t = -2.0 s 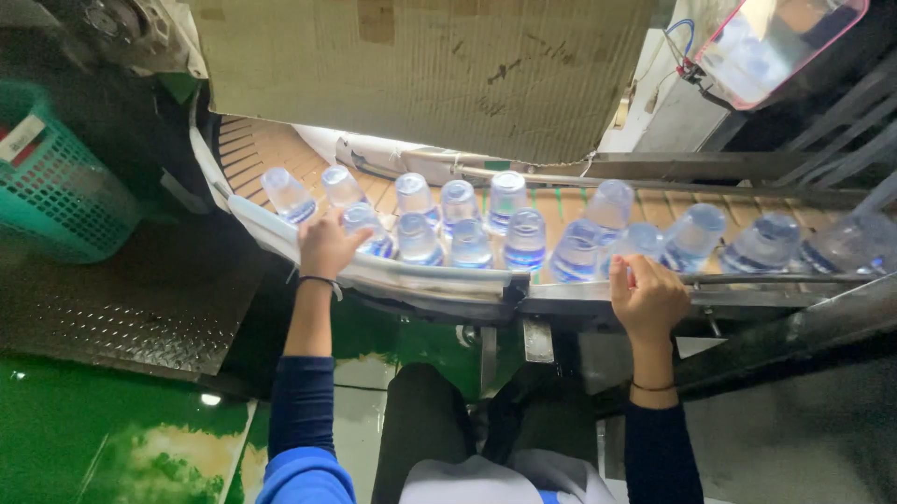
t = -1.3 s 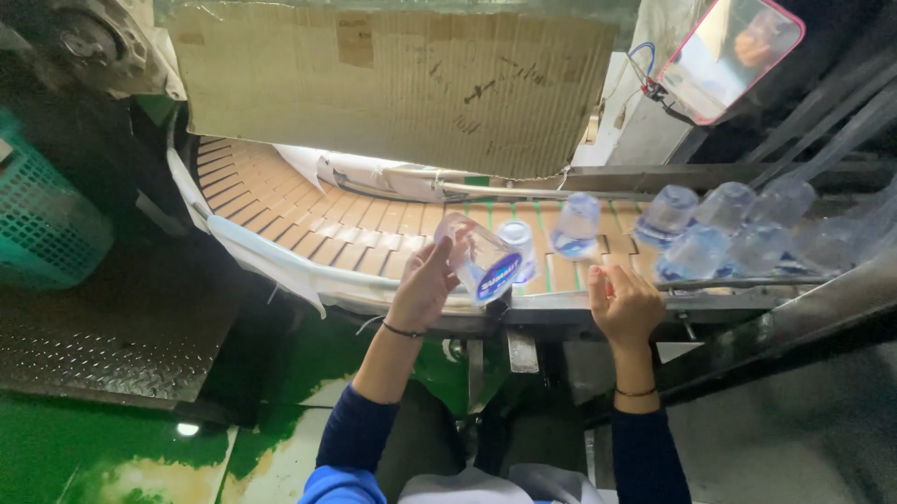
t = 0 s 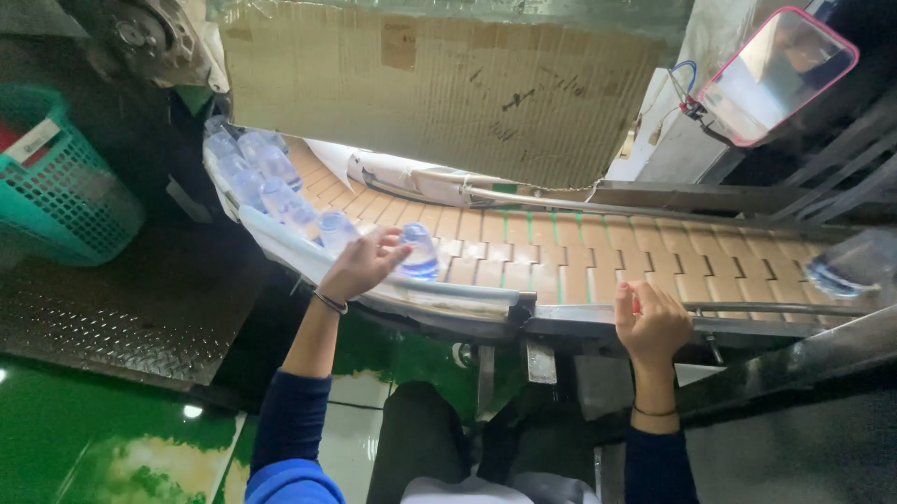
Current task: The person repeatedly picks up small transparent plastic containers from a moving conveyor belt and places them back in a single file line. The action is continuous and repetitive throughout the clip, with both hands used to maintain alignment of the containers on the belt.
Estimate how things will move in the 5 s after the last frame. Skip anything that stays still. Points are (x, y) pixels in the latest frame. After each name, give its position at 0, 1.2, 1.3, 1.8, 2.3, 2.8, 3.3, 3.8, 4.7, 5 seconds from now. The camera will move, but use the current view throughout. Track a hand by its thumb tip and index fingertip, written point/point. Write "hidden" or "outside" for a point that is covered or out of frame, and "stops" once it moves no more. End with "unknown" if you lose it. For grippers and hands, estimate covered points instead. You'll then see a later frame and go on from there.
clear plastic water cup: hidden (377, 229) (377, 229) (377, 229) (655, 264) (648, 244) (861, 266) hidden hidden hidden
clear plastic water cup: hidden hidden hidden hidden hidden hidden hidden (379, 248) (348, 220) (431, 252)
left hand: (417, 248)/(406, 234) (444, 299)/(438, 279) (444, 298)/(438, 279) (444, 301)/(436, 281) (442, 303)/(433, 282) (442, 304)/(438, 283) (442, 273)/(435, 250) (365, 262)/(359, 243) (361, 213)/(331, 186) (423, 251)/(406, 219)
right hand: (621, 283)/(627, 299) (541, 279)/(554, 258) (533, 281)/(544, 243) (568, 271)/(593, 240) (663, 262)/(685, 243) (650, 266)/(662, 253) (654, 271)/(655, 266) (666, 271)/(675, 262) (653, 277)/(671, 267) (692, 270)/(717, 244)

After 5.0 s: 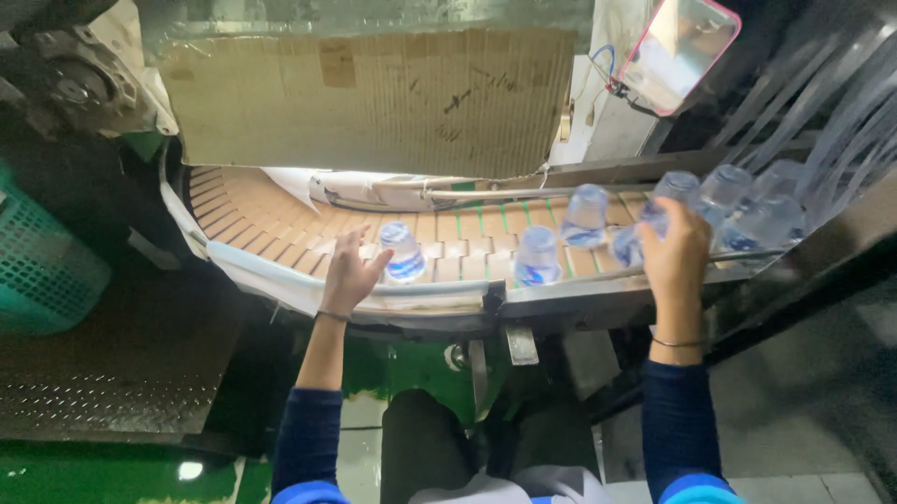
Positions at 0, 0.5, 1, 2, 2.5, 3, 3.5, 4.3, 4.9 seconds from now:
clear plastic water cup: (635, 242) (572, 245) (659, 233) hidden hidden hidden hidden hidden hidden
clear plastic water cup: hidden hidden hidden hidden (435, 259) (415, 228) (480, 250) hidden hidden
clear plastic water cup: hidden hidden hidden hidden (536, 259) (722, 206) (583, 245) (746, 191) hidden
left hand: (393, 252)/(372, 225) (373, 291)/(368, 280) (304, 257)/(267, 238) (357, 252)/(350, 249) (449, 259)/(428, 238) (411, 226)/(396, 200) (399, 260)/(386, 239) (389, 259)/(377, 244) (377, 251)/(372, 243)
right hand: (640, 228)/(656, 200) (562, 228)/(582, 210) (582, 245)/(589, 233) (589, 244)/(595, 237) (550, 253)/(569, 227) (697, 208)/(743, 189) (606, 231)/(610, 205) (631, 233)/(634, 230) (638, 232)/(642, 229)

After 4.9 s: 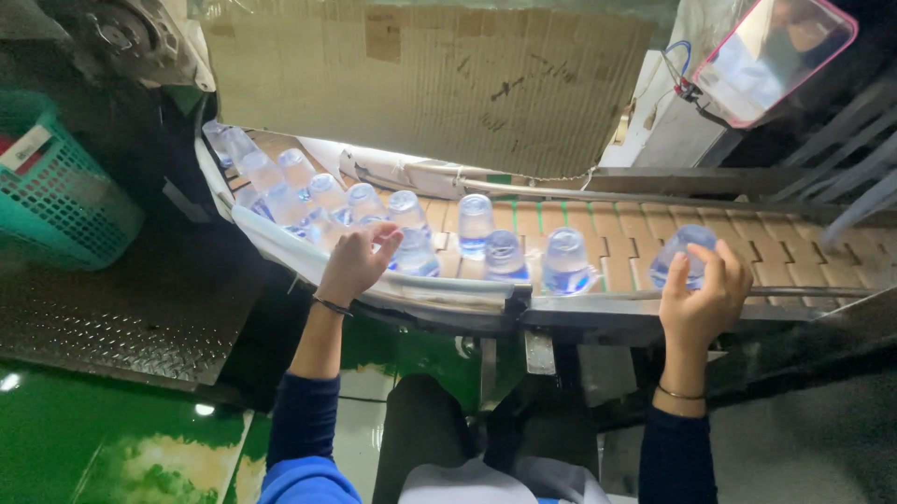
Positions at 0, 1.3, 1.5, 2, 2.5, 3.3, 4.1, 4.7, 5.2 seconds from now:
clear plastic water cup: hidden (665, 294) (645, 298) (609, 299) (605, 442) (519, 330) (416, 238) (609, 254) (714, 228)
left hand: (401, 238)/(396, 227) (407, 268)/(407, 275) (408, 270)/(406, 276) (409, 271)/(407, 277) (407, 275)/(404, 278) (409, 274)/(407, 280) (408, 278)/(403, 286) (409, 277)/(407, 281) (411, 276)/(410, 280)
right hand: (687, 254)/(692, 250) (617, 301)/(695, 275) (636, 323)/(673, 311) (579, 309)/(638, 299) (693, 376)/(654, 333) (604, 322)/(566, 317) (399, 264)/(433, 186) (599, 248)/(613, 234) (629, 267)/(642, 257)

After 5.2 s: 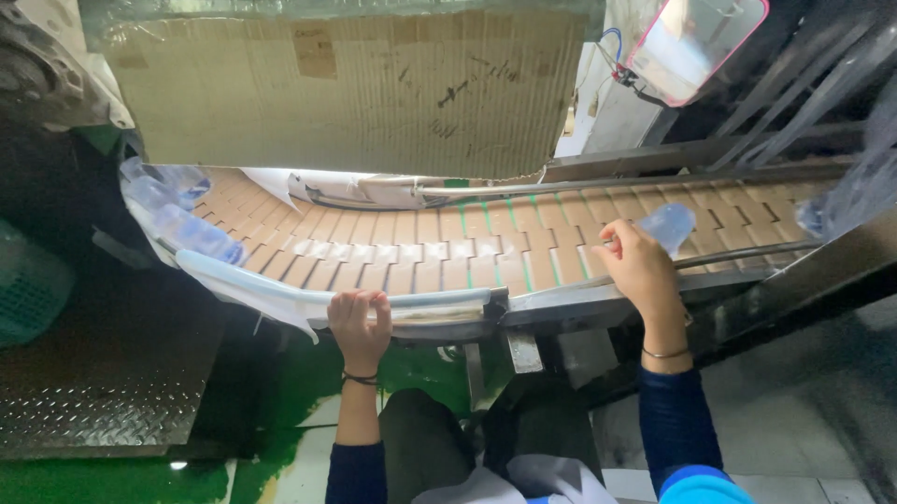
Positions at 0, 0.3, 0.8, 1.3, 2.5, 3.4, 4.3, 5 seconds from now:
left hand: (381, 295)/(380, 298) (341, 284)/(336, 278) (449, 285)/(447, 261) (426, 277)/(416, 253) (340, 236)/(338, 235) (223, 256)/(205, 253) (249, 240)/(247, 236) (386, 248)/(357, 207)
right hand: (594, 252)/(605, 241) (584, 246)/(596, 247) (590, 246)/(601, 251) (616, 245)/(620, 258) (655, 196)/(663, 179) (635, 227)/(640, 234) (633, 231)/(635, 242) (642, 227)/(642, 244)

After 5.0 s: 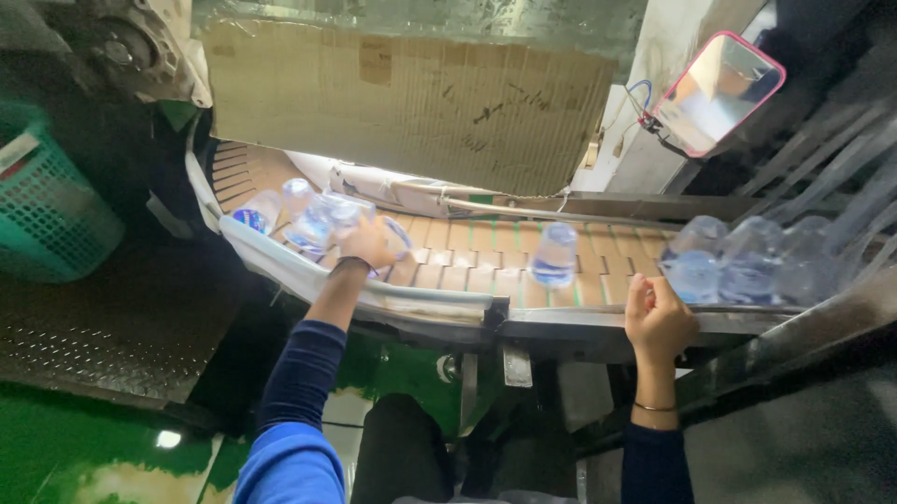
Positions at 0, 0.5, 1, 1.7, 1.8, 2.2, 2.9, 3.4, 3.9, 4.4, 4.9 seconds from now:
clear plastic water cup: (376, 232) (390, 187) (750, 237) (750, 237) (750, 237) hidden hidden hidden hidden hidden hidden
clear plastic water cup: hidden (261, 217) (261, 217) (490, 253) (529, 250) (656, 274) hidden hidden hidden hidden hidden
clear plastic water cup: hidden hidden hidden hidden hidden hidden (428, 274) (673, 254) (581, 221) (581, 221) hidden
left hand: (398, 257)/(379, 216) (400, 190)/(377, 174) (389, 223)/(377, 205) (475, 269)/(477, 220) (517, 271)/(513, 220) (560, 351)/(584, 311) (370, 312)/(369, 297) (384, 303)/(370, 286) (381, 300)/(367, 285) (317, 226)/(291, 211) (337, 229)/(337, 215)
right hand: (643, 276)/(642, 292) (594, 274)/(600, 277) (642, 278)/(654, 248) (598, 269)/(619, 247) (549, 303)/(581, 234) (659, 264)/(669, 251) (555, 274)/(584, 243) (649, 247)/(704, 230) (582, 270)/(587, 248) (589, 286)/(590, 292) (593, 293)/(596, 300)

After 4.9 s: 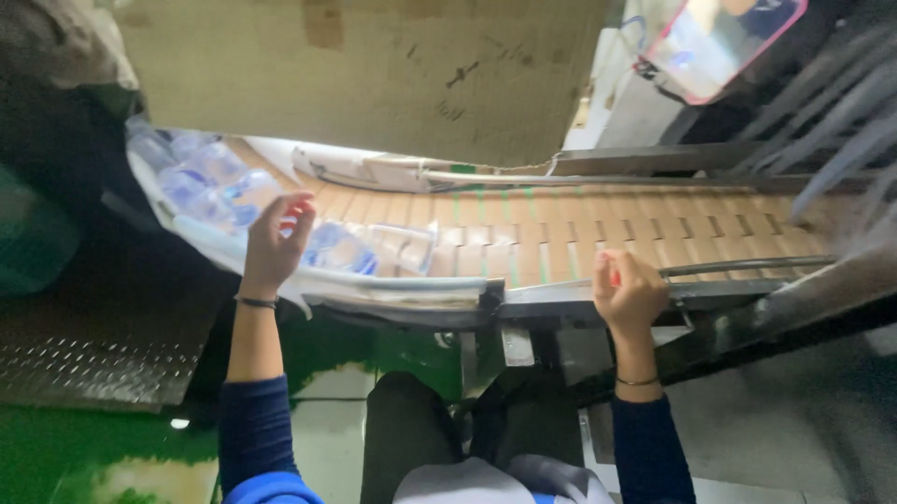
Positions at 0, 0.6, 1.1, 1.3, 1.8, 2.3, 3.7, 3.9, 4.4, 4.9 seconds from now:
clear plastic water cup: hidden hidden (428, 215) (506, 187) (360, 202) (400, 233) hidden hidden hidden hidden
clear plastic water cup: hidden hidden hidden hidden hidden hidden hidden hidden (697, 184) (598, 273)
left hand: (313, 212)/(311, 196) (268, 208)/(240, 193) (441, 235)/(432, 207) (506, 214)/(491, 179) (341, 184)/(370, 199) (392, 231)/(370, 202) (370, 228)/(358, 211) (379, 253)/(378, 252) (368, 265)/(371, 268) (373, 264)/(372, 265)
right hand: (600, 256)/(603, 263) (595, 253)/(597, 271) (598, 254)/(601, 274) (599, 255)/(603, 279) (598, 254)/(605, 283) (603, 252)/(605, 275) (596, 247)/(601, 271) (573, 212)/(592, 198) (646, 191)/(699, 150) (567, 284)/(596, 240)

